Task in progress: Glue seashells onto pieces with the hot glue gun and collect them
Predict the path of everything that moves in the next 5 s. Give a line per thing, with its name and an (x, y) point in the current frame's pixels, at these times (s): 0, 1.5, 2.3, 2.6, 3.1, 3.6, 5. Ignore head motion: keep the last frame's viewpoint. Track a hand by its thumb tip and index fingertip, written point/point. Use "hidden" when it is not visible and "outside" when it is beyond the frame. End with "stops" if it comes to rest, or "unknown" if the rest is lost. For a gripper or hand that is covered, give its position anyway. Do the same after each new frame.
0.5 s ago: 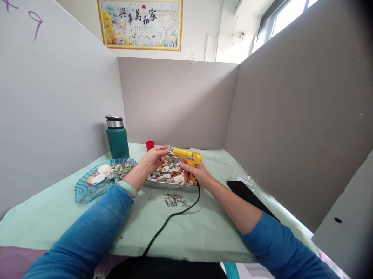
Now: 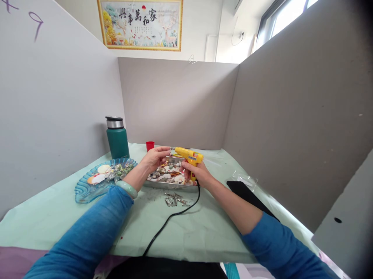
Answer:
left hand: (172, 153)/(171, 149) (160, 165)/(162, 165) (162, 167)/(162, 167) stops

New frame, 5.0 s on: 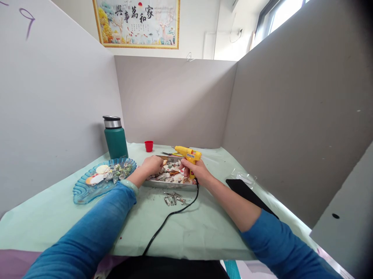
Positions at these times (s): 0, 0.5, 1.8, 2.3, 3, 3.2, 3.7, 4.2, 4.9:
small greenish spiral seashell: hidden hidden (171, 154) (180, 161) (182, 159) stops
left hand: (160, 167)/(161, 168) (160, 167)/(160, 167) (171, 156)/(170, 155) (178, 163)/(181, 160) (187, 164)/(184, 159) (186, 160)/(185, 161) (182, 162)/(183, 159) stops

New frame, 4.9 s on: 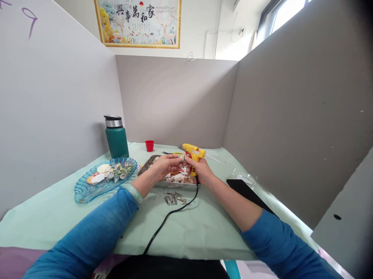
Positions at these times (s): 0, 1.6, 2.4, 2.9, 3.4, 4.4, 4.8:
right hand: (185, 157)/(186, 158) (187, 156)/(189, 159) (187, 156)/(189, 157) (191, 155)/(193, 155) (189, 156)/(191, 156) (184, 162)/(186, 158) (184, 161)/(187, 157)

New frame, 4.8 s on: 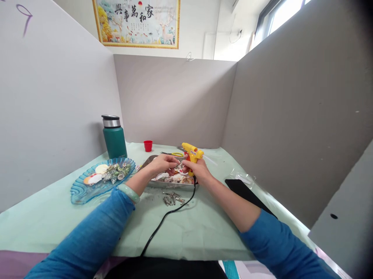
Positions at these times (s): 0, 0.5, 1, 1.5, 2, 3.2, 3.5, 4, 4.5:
left hand: (180, 165)/(179, 165) (177, 161)/(179, 161) (178, 159)/(179, 158) (173, 166)/(175, 166) (175, 178)/(176, 179) (184, 164)/(179, 166) (173, 164)/(172, 166) (160, 172)/(158, 171) (168, 172)/(169, 172)

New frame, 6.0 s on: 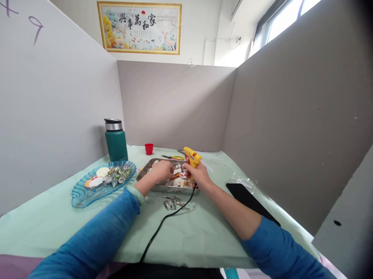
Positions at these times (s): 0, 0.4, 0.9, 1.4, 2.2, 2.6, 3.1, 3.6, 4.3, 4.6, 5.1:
left hand: (172, 177)/(172, 175) (159, 167)/(160, 164) (165, 171)/(164, 168) (175, 185)/(174, 181) (180, 178)/(175, 177) (181, 180)/(180, 176) (169, 175)/(172, 174) (176, 180)/(180, 180) (179, 172)/(177, 174) (182, 171)/(177, 171) (185, 169)/(177, 172)

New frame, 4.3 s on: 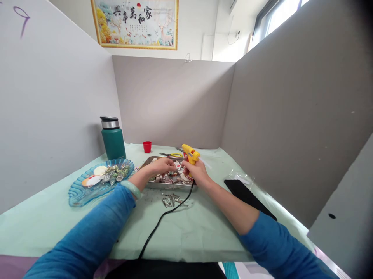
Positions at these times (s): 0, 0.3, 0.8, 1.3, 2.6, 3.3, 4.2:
yellow hot glue gun: (192, 153) (191, 153) (190, 154) (191, 153) (185, 158) stops
small grey spiral seashell: (175, 167) (178, 165) (179, 165) (178, 164) (166, 150) stops
left hand: (177, 170)/(175, 172) (180, 168)/(174, 168) (183, 166)/(174, 169) (180, 166)/(175, 166) (168, 152)/(165, 148) stops
right hand: (182, 163)/(184, 159) (181, 163)/(183, 158) (181, 163)/(183, 158) (183, 158)/(183, 159) (177, 163)/(176, 164) (177, 163)/(175, 164) (177, 162)/(176, 167)

